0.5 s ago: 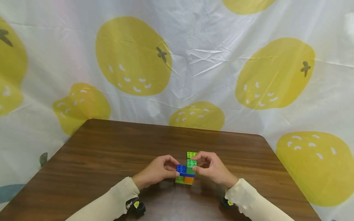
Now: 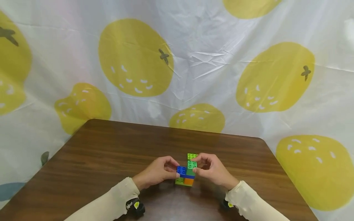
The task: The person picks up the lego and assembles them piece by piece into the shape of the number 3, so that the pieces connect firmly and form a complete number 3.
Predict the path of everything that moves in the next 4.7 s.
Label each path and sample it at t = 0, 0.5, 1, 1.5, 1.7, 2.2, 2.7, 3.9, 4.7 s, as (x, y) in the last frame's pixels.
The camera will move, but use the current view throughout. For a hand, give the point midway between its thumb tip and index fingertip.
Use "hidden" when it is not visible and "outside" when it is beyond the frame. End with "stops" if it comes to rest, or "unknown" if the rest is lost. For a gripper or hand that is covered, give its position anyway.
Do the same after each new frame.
right hand: (193, 163) (194, 162) (196, 157) (197, 154) (199, 154) (199, 152) (198, 153) stops

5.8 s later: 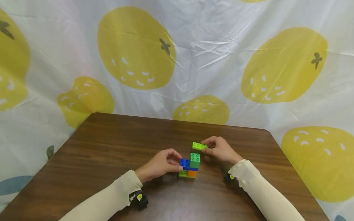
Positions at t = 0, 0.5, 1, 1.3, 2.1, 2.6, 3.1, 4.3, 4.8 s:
lime green flat lego piece: (200, 147) (200, 146) (199, 145) (199, 144) (196, 148) (193, 152) (192, 154) stops
right hand: (202, 145) (202, 144) (202, 144) (202, 144) (200, 147) (196, 151) (195, 153) stops

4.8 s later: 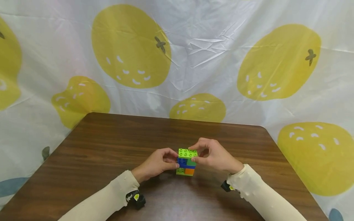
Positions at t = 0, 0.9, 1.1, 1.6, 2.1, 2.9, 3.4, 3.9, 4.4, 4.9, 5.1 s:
lime green flat lego piece: (188, 153) (188, 154) (188, 153) (188, 154) (188, 154) (187, 147) (187, 147) (186, 146) (185, 147) stops

